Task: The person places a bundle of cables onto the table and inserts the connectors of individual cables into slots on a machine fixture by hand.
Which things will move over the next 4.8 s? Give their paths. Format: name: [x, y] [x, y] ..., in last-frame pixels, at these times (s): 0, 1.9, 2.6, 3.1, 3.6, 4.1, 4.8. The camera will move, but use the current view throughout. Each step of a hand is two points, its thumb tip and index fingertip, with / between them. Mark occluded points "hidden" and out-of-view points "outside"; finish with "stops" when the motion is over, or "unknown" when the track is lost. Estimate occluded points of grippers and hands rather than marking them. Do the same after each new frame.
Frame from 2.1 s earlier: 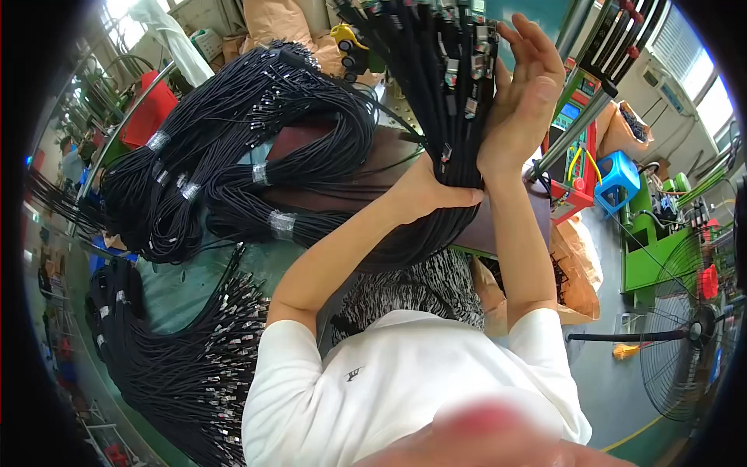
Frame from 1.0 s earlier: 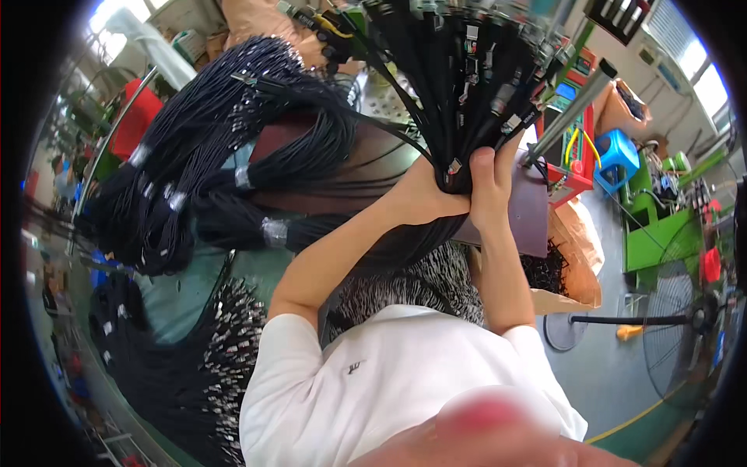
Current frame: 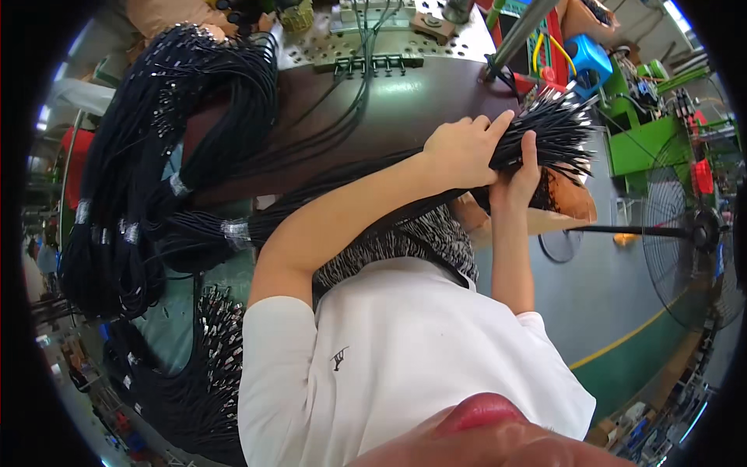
taped bundle of black cables: [391, 193] [384, 128] [369, 133] [332, 154] [332, 152] [333, 132] [300, 133]
slotted metal fixture bar: [368, 58] [368, 58] [368, 58] [368, 58] [368, 58] [368, 58] [398, 78]
left hand: [488, 175]/[507, 112] [202, 179]/[195, 149] [198, 184]/[196, 148] [206, 212]/[208, 174] [184, 206]/[187, 172] [267, 191]/[280, 129] [376, 105]/[369, 82]
right hand: [530, 132]/[525, 119] [491, 155]/[499, 144] [526, 168]/[531, 124] [500, 180]/[482, 112] [481, 173]/[467, 109] [487, 173]/[478, 109] [423, 76]/[420, 67]

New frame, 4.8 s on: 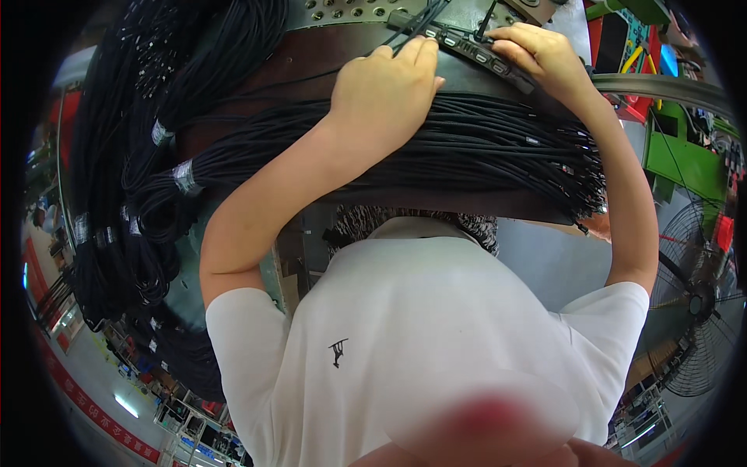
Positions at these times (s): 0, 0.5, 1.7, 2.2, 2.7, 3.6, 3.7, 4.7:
slotted metal fixture bar: [465, 49] [469, 86] stops
small bunch of black cables: hidden [440, 104] [489, 137] [439, 119] [401, 116] [419, 115] [434, 116] [461, 142]
left hand: [429, 81]/[424, 47] [427, 120]/[430, 99] [510, 150]/[517, 147] [463, 122]/[483, 130] [404, 103]/[445, 96] [429, 114]/[456, 97] [436, 113]/[466, 122] [461, 140]/[468, 154]
right hand: [497, 51]/[493, 35] [640, 191]/[658, 174] [544, 72]/[516, 67] [495, 92]/[492, 63] [481, 89]/[467, 72] [484, 91]/[486, 82] [485, 93]/[487, 83] [536, 110]/[534, 97]

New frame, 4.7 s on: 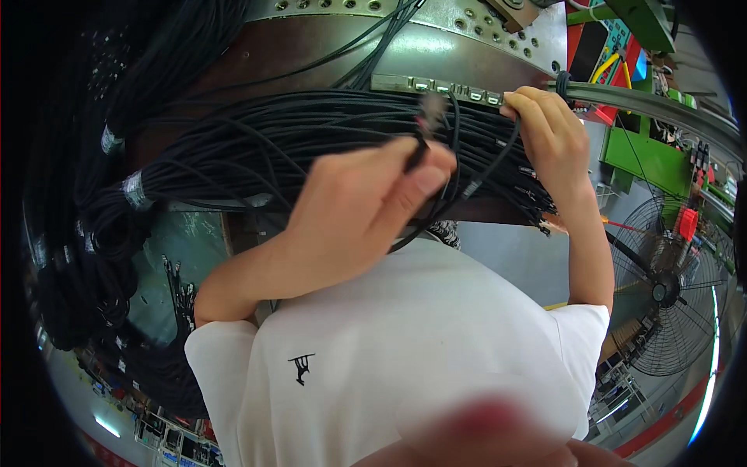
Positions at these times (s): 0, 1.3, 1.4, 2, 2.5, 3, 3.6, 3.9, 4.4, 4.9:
slotted metal fixture bar: [446, 90] [446, 90] [446, 90] [446, 90] [446, 90] [446, 90] [442, 58] hidden hidden hidden
slotted metal fixture bar: hidden hidden hidden hidden outside [415, 3] [409, 11] stops
small bunch of black cables: [376, 49] [376, 49] [376, 49] [387, 45] [406, 56] [167, 46] hidden hidden hidden hidden
small bunch of black cables: [438, 158] [473, 148] [467, 147] [465, 148] [465, 148] [465, 148] [466, 140] [433, 61] [442, 33] [441, 35]
left hand: [440, 158]/[442, 168] [420, 95]/[410, 97] [383, 5]/[377, 14] outside/[440, 1] outside/[463, 16] unknown
right hand: [509, 116]/[509, 103] [489, 106]/[510, 102] [489, 106]/[510, 105] [520, 28]/[515, 8] outside [451, 24]/[451, 9] [473, 72]/[466, 53] outside outside outside

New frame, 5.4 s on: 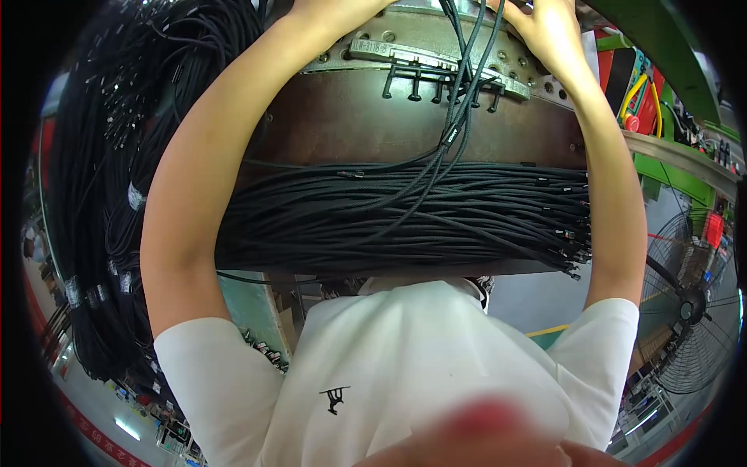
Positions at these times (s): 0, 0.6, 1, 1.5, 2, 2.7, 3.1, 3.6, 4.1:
slotted metal fixture bar: [441, 65] [441, 65] [441, 65] [441, 65] [441, 65] [441, 65] [457, 84] [473, 154] [498, 172]
small bunch of black cables: [469, 70] [446, 118] stops
small bunch of black cables: hidden hidden hidden hidden hidden [424, 179] [475, 211] [561, 250] [506, 198]
left hand: outside [322, 268]/[314, 254] [319, 243]/[310, 226] [322, 246]/[319, 226] [530, 273]/[542, 197] [402, 183]/[414, 159] [463, 236]/[474, 203] [561, 267]/[552, 285] [509, 218]/[520, 217]
right hand: [501, 1]/outside [568, 259]/[577, 245] [519, 236]/[530, 219] [527, 235]/[538, 220] [495, 98]/[494, 58] [594, 175]/[595, 140] [481, 88]/[478, 66] [518, 143]/[506, 125] [541, 198]/[539, 166]

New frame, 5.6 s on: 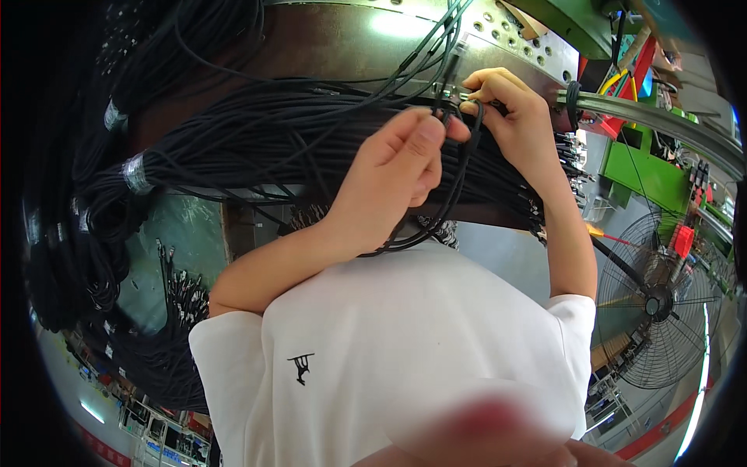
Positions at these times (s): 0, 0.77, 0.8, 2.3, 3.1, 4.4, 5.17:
slotted metal fixture bar: hidden hidden hidden hidden hidden outside [444, 17]
slotted metal fixture bar: [458, 93] [458, 93] [458, 93] [458, 93] [458, 93] [458, 93] outside
small bunch of black cables: [430, 53] [430, 53] [430, 53] [430, 53] [430, 53] [401, 32] [221, 26]
small bunch of black cables: [453, 134] [474, 140] [470, 142] [549, 163] [493, 155] [473, 158] [484, 91]
left hand: [429, 114]/[460, 129] [463, 142]/[480, 169] [451, 136]/[472, 154] [529, 176]/[500, 191] [385, 37]/[387, 49] [417, 22]/[399, 55] [496, 100]/[504, 153]
right hand: [471, 104]/[480, 95] [508, 101]/[513, 87] [507, 101]/[512, 89] [555, 111]/[553, 94] [522, 110]/[518, 104] outside [486, 2]/outside

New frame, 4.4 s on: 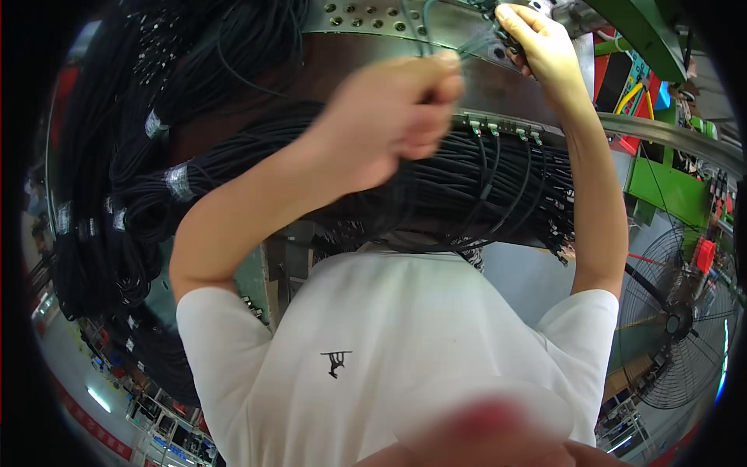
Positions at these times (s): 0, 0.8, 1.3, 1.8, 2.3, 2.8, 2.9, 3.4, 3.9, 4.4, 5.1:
taped bundle of black cables: [239, 53] [239, 53] [239, 53] [239, 53] [239, 53] [239, 53] [239, 53] [239, 53] [239, 53] [267, 35] hidden
slotted metal fixture bar: [504, 29] [475, 49] [475, 49] [475, 49] [475, 49] [475, 49] [475, 49] [475, 49] [475, 49] [475, 49] hidden
slotted metal fixture bar: [496, 125] [490, 23] hidden hidden hidden hidden hidden hidden hidden hidden hidden
small bunch of black cables: [438, 64] [270, 44] [270, 44] [270, 44] [270, 44] [270, 44] [270, 44] [270, 44] [270, 44] hidden hidden
small bunch of black cables: [500, 181] [511, 120] [468, 69] [485, 72] [483, 75] [488, 75] [488, 75] [488, 75] [488, 75] [488, 75] hidden
left hand: [453, 58]/[438, 88] [521, 129]/[528, 176] outside outside outside [316, 208]/[306, 186] [316, 199]/[306, 175] [329, 185]/[326, 172] [237, 140]/[261, 135] [188, 113]/[180, 84] unknown
right hand: [513, 18]/[510, 23] [512, 34]/[502, 20] outside [514, 7]/outside [525, 7]/outside [530, 248]/[542, 238] [504, 240]/[518, 226] [520, 221]/[530, 210] [512, 250]/[516, 242] [492, 266]/[480, 247] [78, 154]/[73, 106]

